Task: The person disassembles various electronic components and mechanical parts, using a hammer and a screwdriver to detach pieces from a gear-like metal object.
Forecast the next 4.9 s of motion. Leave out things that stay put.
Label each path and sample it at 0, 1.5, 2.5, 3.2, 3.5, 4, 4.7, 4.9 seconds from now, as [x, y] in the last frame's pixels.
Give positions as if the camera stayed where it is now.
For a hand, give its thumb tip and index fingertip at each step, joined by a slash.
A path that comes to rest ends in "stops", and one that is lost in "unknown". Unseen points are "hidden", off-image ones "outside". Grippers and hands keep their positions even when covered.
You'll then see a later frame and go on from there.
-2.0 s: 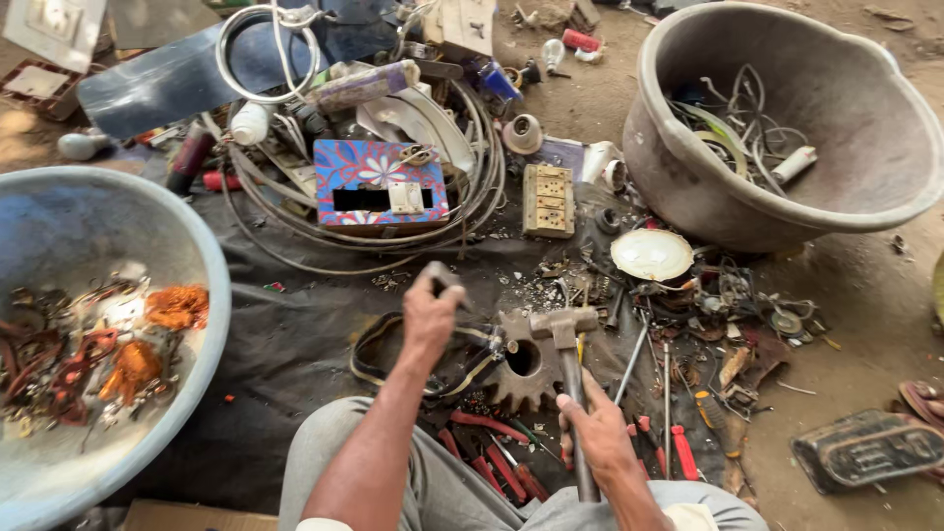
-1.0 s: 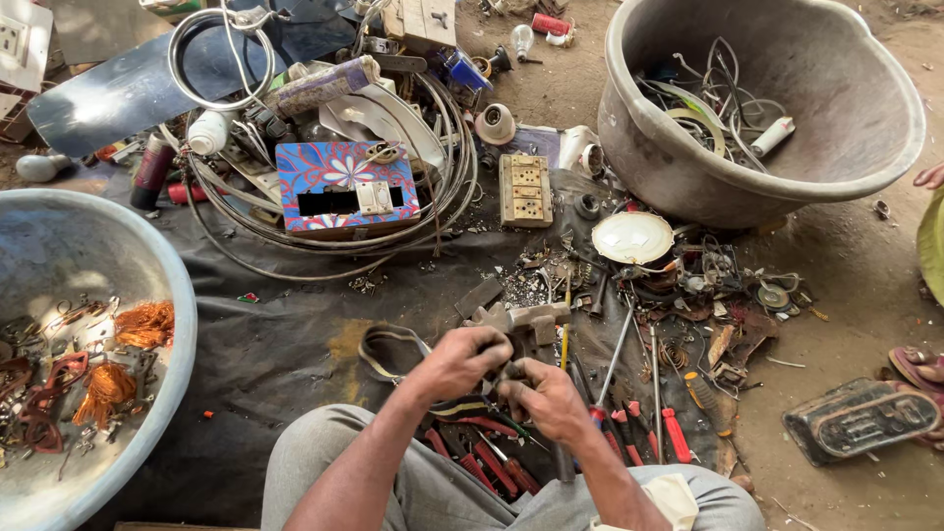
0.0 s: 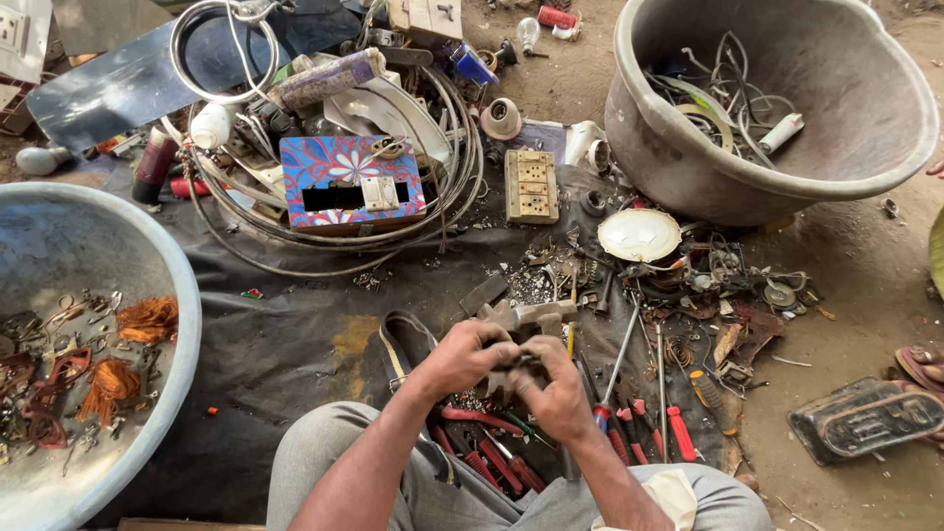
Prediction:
striped strap with metal buckle: [406, 351] [408, 346] [402, 344] [395, 345] [389, 343] [399, 339] [419, 372] [388, 346]
flat metal bar: [484, 294] [484, 294] [484, 294] [484, 294] [484, 294] [490, 289] [457, 273] [466, 343]
left hand: [513, 348]/[510, 351] [518, 335]/[507, 338] [501, 316]/[506, 336] [480, 332]/[467, 330] [468, 316]/[454, 321] [485, 290]/[473, 282] [473, 291]/[453, 276] [469, 350]/[462, 319]
right hand: [514, 371]/[521, 352] [500, 389]/[502, 401] [513, 348]/[528, 311] [502, 365]/[505, 339] [503, 372]/[490, 342] [508, 379]/[491, 346] [512, 361]/[516, 329] [515, 363]/[519, 330]

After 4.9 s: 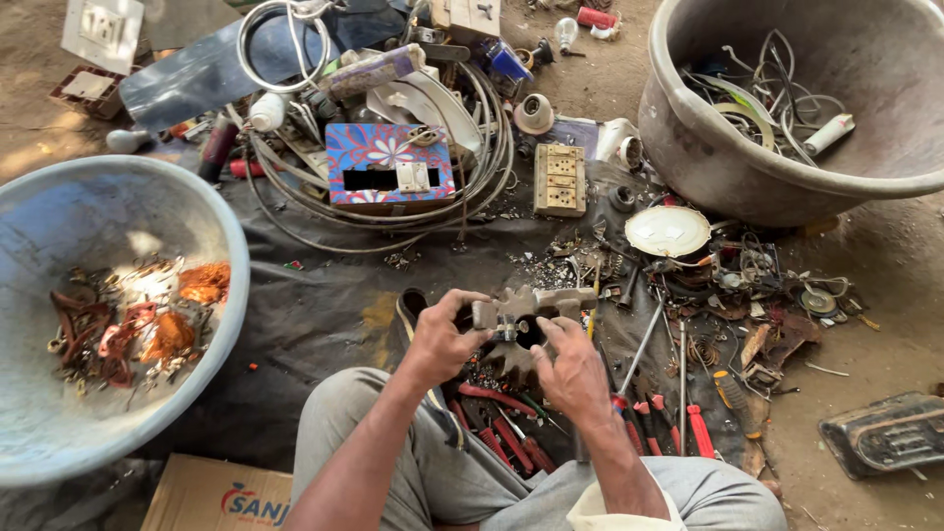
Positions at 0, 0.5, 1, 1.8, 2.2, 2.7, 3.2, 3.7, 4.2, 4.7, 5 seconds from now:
metal hammer: [566, 305] [566, 305] [563, 342] [544, 352] [571, 337] [714, 372] [571, 355] [531, 352] [530, 349] [578, 357] [529, 342]
flat metal bar: [482, 314] [490, 314] [502, 310] [493, 320] [499, 319] [499, 321] [469, 300] [471, 306] [471, 304] [485, 311] [483, 310]
left hand: [491, 329]/[486, 299] [501, 331]/[491, 305] [506, 332]/[498, 299] [508, 338]/[507, 304] [511, 339]/[509, 306] [510, 340]/[507, 308] [486, 319]/[478, 290] [483, 327]/[482, 301] [484, 322]/[483, 301] [494, 327]/[498, 303] [497, 330]/[499, 306]
right hand: [537, 346]/[543, 315] [541, 346]/[549, 317] [551, 363]/[571, 356] [557, 392]/[573, 335] [557, 387]/[572, 349] [590, 407]/[588, 381] [571, 378]/[568, 370] [532, 393]/[559, 362] [530, 389]/[554, 357] [578, 410]/[608, 368] [548, 392]/[570, 341]

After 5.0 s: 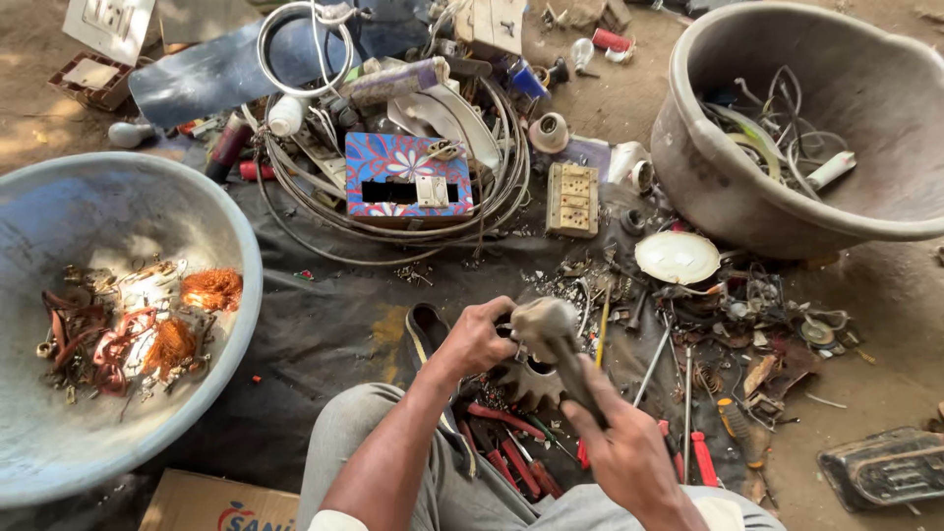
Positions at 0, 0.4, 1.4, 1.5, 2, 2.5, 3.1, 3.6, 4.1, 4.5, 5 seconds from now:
metal hammer: [565, 358] [563, 352] [600, 327] stops
striped strap with metal buckle: [425, 336] [420, 340] [421, 338] [423, 338] [431, 338] [433, 335] [442, 343] [442, 347] [441, 341] stops
flat metal bar: [506, 323] [515, 328] [470, 279] stops
left hand: [514, 343]/[516, 319] [522, 350]/[522, 328] [515, 345]/[506, 325] [512, 346]/[510, 326] [531, 344]/[533, 336] [544, 344]/[540, 334] [538, 326]/[538, 317] [558, 346]/[549, 349] [536, 321]/[544, 340] [533, 320]/[534, 335] [544, 335]/[547, 337]
right hand: [567, 407]/[588, 357] [569, 399]/[583, 349] [550, 375]/[573, 337] [531, 371]/[548, 331] [544, 350]/[535, 332] [522, 375]/[515, 370] [524, 379]/[541, 393] [557, 359]/[565, 333] [520, 363]/[553, 329] [518, 367]/[543, 328] [529, 359]/[540, 324]

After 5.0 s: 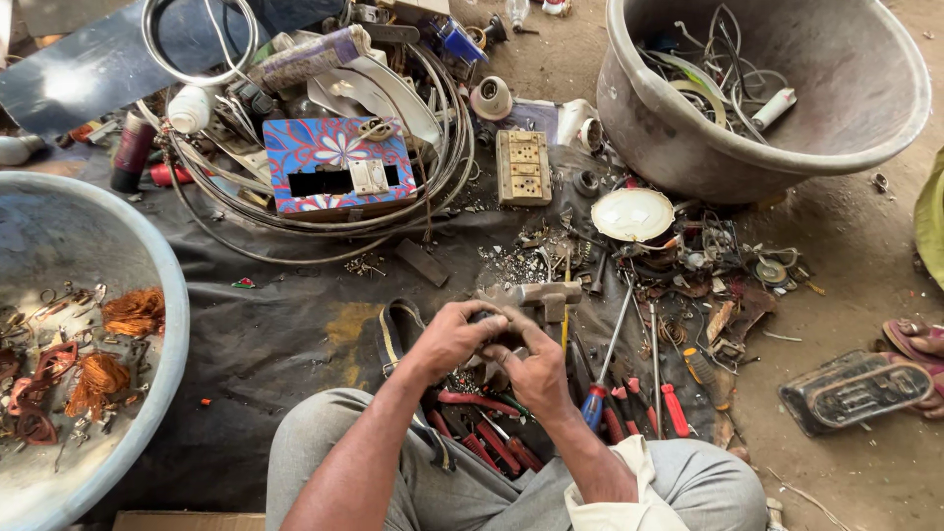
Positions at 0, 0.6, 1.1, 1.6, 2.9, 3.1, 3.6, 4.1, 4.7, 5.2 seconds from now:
green-handled screwdriver: hidden hidden hidden [501, 428] [522, 358] [519, 357] stops
left hand: [504, 319]/[507, 320] [455, 280]/[467, 281] [453, 284]/[469, 282] [446, 279]/[469, 293] [463, 282]/[485, 301] [470, 284]/[488, 303] [495, 301]/[490, 330] [519, 330]/[511, 350] [494, 353]/[494, 347] [484, 329]/[480, 326]
right hand: [490, 346]/[498, 308] [582, 351]/[588, 347] [519, 405]/[517, 409] [507, 429]/[510, 417] [531, 372]/[533, 366] [525, 370]/[527, 361] [513, 363]/[510, 348] [527, 359]/[521, 331] [526, 357]/[519, 325] [524, 373]/[522, 347]

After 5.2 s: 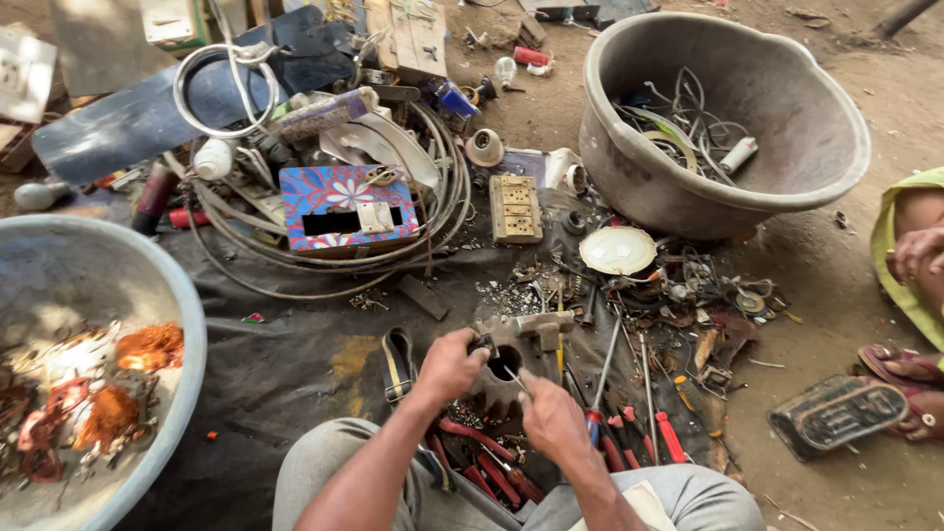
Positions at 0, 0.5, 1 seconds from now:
metal hammer: [549, 342] [549, 342] [551, 370]
left hand: [487, 352]/[482, 350] [482, 364]/[484, 352] [470, 359]/[458, 345]
right hand: [526, 393]/[522, 369] [583, 385]/[590, 361] [554, 371]/[576, 348]

